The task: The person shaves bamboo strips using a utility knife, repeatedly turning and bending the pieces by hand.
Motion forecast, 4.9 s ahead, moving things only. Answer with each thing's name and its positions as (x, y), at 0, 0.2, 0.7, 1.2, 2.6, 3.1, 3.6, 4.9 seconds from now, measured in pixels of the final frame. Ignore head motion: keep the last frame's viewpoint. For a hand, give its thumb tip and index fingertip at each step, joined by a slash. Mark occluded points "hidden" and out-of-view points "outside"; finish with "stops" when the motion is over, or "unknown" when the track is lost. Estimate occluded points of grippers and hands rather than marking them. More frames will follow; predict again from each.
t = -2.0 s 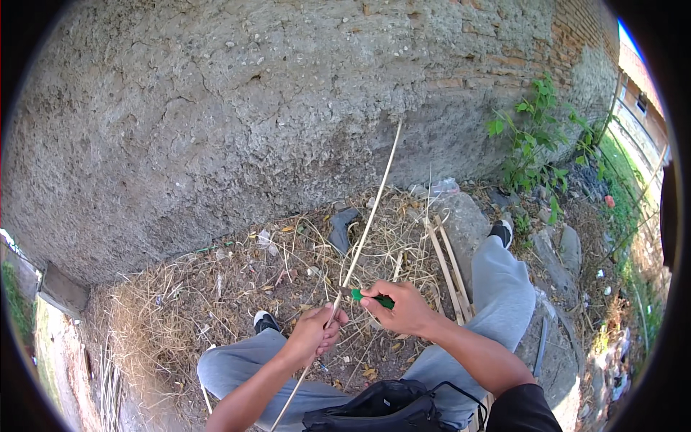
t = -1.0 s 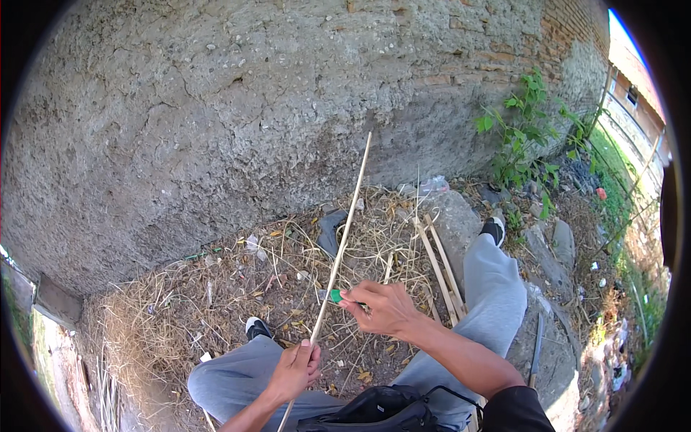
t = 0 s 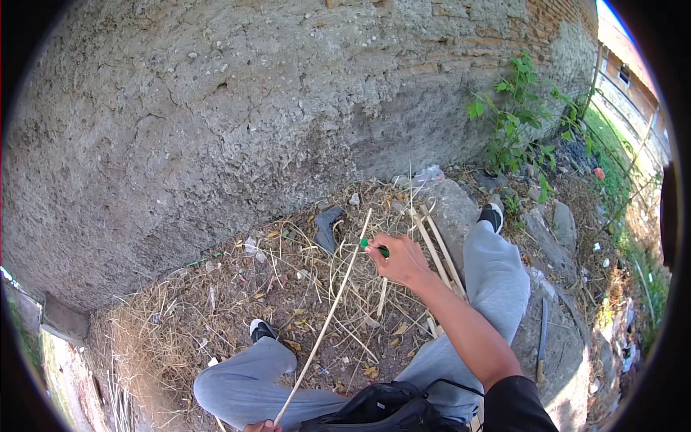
long bamboo strip: (321, 337) (326, 349) (303, 324) (335, 277) (326, 286) (327, 291) (325, 300) (327, 344)
green utility knife: (375, 247) (401, 229) (389, 250) (357, 296) (342, 307) (347, 281) (356, 268) (402, 236)
left hand: (273, 424)/outside outside (266, 397)/(271, 405) (312, 314)/(323, 333) (306, 337)/(315, 356) (308, 339)/(317, 357) (300, 360)/(308, 375) outside
right hand: (374, 249)/(380, 248) (393, 237)/(398, 237) (382, 254)/(388, 251) (348, 301)/(354, 294) (341, 310)/(345, 303) (346, 288)/(350, 282) (351, 272)/(356, 269) (398, 240)/(404, 242)

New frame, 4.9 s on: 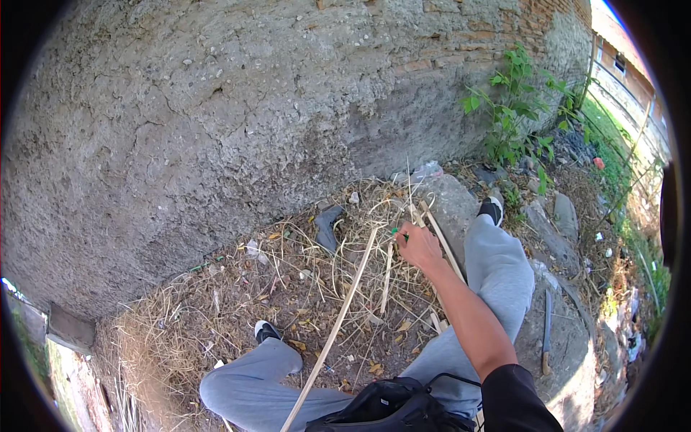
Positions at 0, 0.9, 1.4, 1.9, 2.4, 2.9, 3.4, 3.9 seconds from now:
long bamboo strip: (329, 342) (332, 340) (336, 334) (262, 291) (283, 259) (270, 259) (288, 254) (281, 262)
green utility knife: (401, 233) (413, 233) (420, 238) (404, 254) (416, 239) (399, 254) (372, 270) (388, 247)
left hand: outside outside/(276, 431) (270, 431)/(272, 430) (227, 365)/(225, 365) (262, 279)/(260, 261) (251, 282)/(247, 264) (251, 286)/(244, 266) (256, 287)/(250, 268)
right hand: (397, 238)/(403, 239) (398, 214)/(397, 222) (415, 207)/(415, 214) (388, 219)/(390, 239) (414, 201)/(402, 209) (398, 218)/(374, 231) (366, 271)/(365, 259) (372, 260)/(387, 260)

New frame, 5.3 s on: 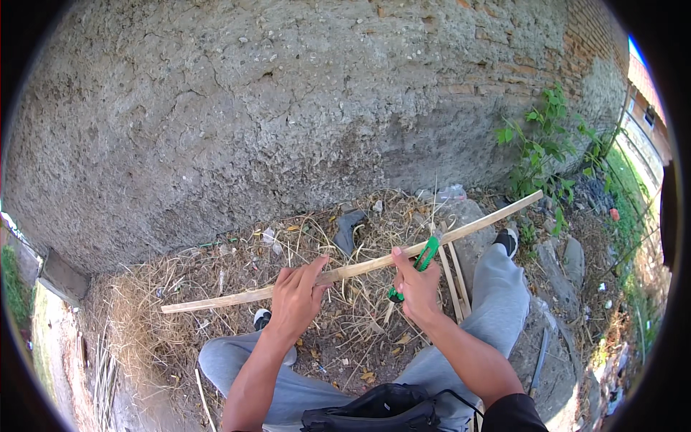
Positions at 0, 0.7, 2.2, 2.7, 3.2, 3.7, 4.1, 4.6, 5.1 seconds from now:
long bamboo strip: (348, 271) (343, 273) (354, 270) (349, 285) (338, 286) (335, 289) (332, 310) (323, 345) (303, 350)
green utility knife: (418, 267) (414, 269) (365, 287) (369, 280) (361, 280) (361, 273) (376, 261) (394, 261) (400, 268)
left hand: (323, 287)/(325, 258) (317, 282)/(327, 274) (335, 290)/(341, 311) (330, 306)/(332, 327) (316, 317)/(318, 337) (313, 321)/(315, 343) (300, 355)/(303, 376) (269, 431)/(268, 425) outside
right hand: (397, 251)/(397, 255) (393, 254)/(390, 253) (361, 295)/(367, 279) (363, 286)/(379, 283) (354, 283)/(370, 279) (354, 278)/(369, 273) (366, 265)/(381, 267) (388, 260)/(400, 263) (400, 265)/(409, 279)

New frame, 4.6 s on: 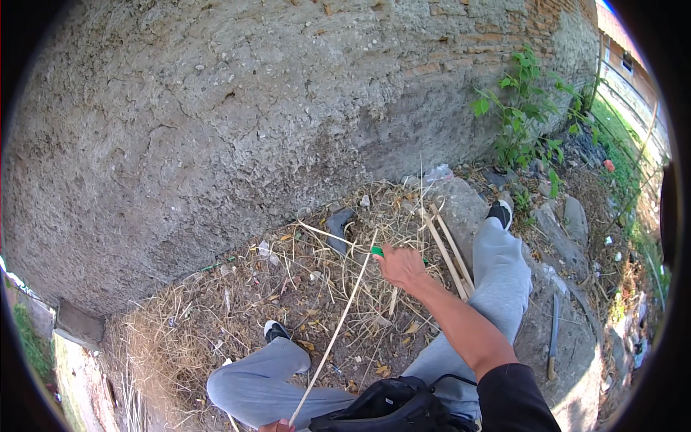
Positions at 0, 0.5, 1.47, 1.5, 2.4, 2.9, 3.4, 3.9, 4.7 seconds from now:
long bamboo strip: (329, 347) (309, 355) (344, 262) (343, 263) (343, 273) stops
green utility knife: (384, 254) (394, 258) (378, 251) (378, 250) (383, 238) (386, 249) stops
left hand: outside/(289, 431) outside (328, 291)/(341, 303) (327, 292)/(341, 303) (329, 313)/(334, 316) (318, 305)/(338, 327) (316, 302)/(348, 326) stops
right hand: (378, 254)/(391, 255) (393, 256)/(405, 268) (372, 249)/(376, 263) (372, 248)/(377, 261) (381, 236)/(377, 249) (371, 251)/(375, 247) (374, 255)/(377, 249) stops

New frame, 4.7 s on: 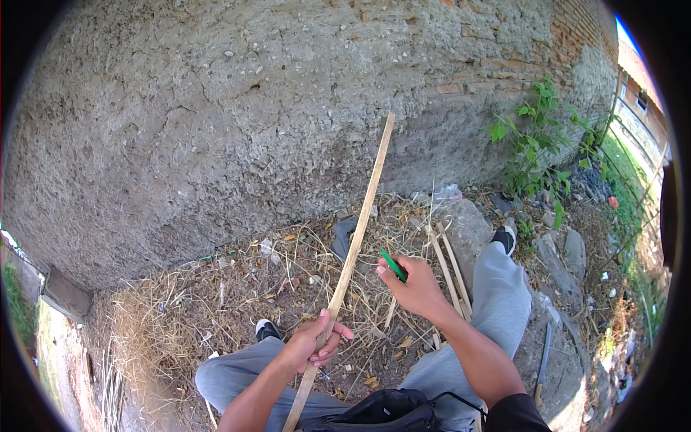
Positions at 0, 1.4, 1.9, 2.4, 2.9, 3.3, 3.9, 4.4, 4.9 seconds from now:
long bamboo strip: (344, 281) (338, 294) (337, 288) (350, 302) (351, 299) (342, 293) (358, 306) (352, 299) (339, 297)
green utility knife: (394, 267) (351, 310) (349, 301) (384, 279) (363, 311) (356, 304) (402, 258) (364, 313) (354, 305)
left hand: (323, 309)/(349, 338) (343, 337)/(332, 339) (332, 340)/(328, 337) (341, 357)/(325, 357) (344, 350)/(333, 351) (332, 348)/(329, 346) (333, 372)/(328, 369) (331, 362)/(327, 360) (323, 371)/(316, 369)
right hand: (383, 271)/(386, 266) (351, 317)/(351, 300) (353, 301)/(356, 287) (383, 278)/(385, 267) (363, 318)/(367, 304) (356, 311)/(359, 295) (400, 259)/(402, 252) (363, 319)/(366, 302) (356, 311)/(359, 298)

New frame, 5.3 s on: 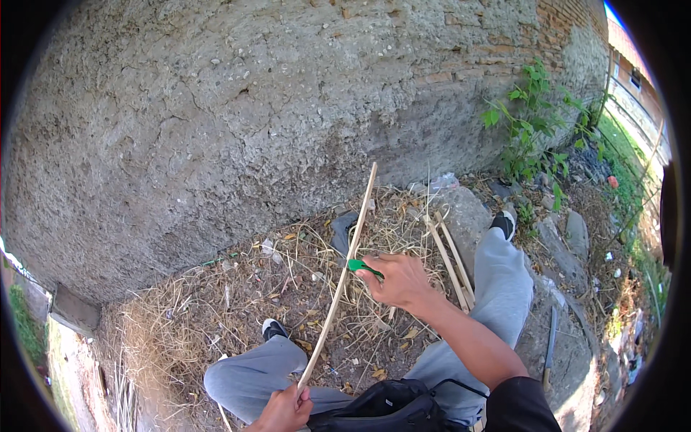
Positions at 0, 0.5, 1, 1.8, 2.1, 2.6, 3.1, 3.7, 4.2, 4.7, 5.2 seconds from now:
long bamboo strip: (331, 312) (326, 348) (309, 339) (340, 315) (339, 310) (340, 308) (342, 305) (324, 293) (335, 287) (329, 287) (322, 292)
green utility knife: (363, 268) (381, 249) (390, 258) (379, 251) (379, 245) (385, 242) (385, 242) (358, 287) (343, 309) (342, 298) (339, 290)
left hand: (311, 400)/(304, 399) outside outside (307, 424)/(290, 425) (303, 424)/(290, 424) (302, 422)/(281, 417) (301, 421)/(281, 416) (314, 360)/(307, 360) (327, 336)/(321, 335) (323, 344)/(313, 342) (313, 365)/(307, 359)
right hand: (363, 272)/(366, 262) (378, 254)/(385, 255) (390, 265)/(402, 264) (375, 257)/(370, 264) (380, 245)/(368, 260) (386, 242)/(371, 249) (389, 240)/(372, 247) (356, 291)/(357, 279) (345, 316)/(347, 298) (341, 306)/(343, 291) (339, 294)/(343, 281)

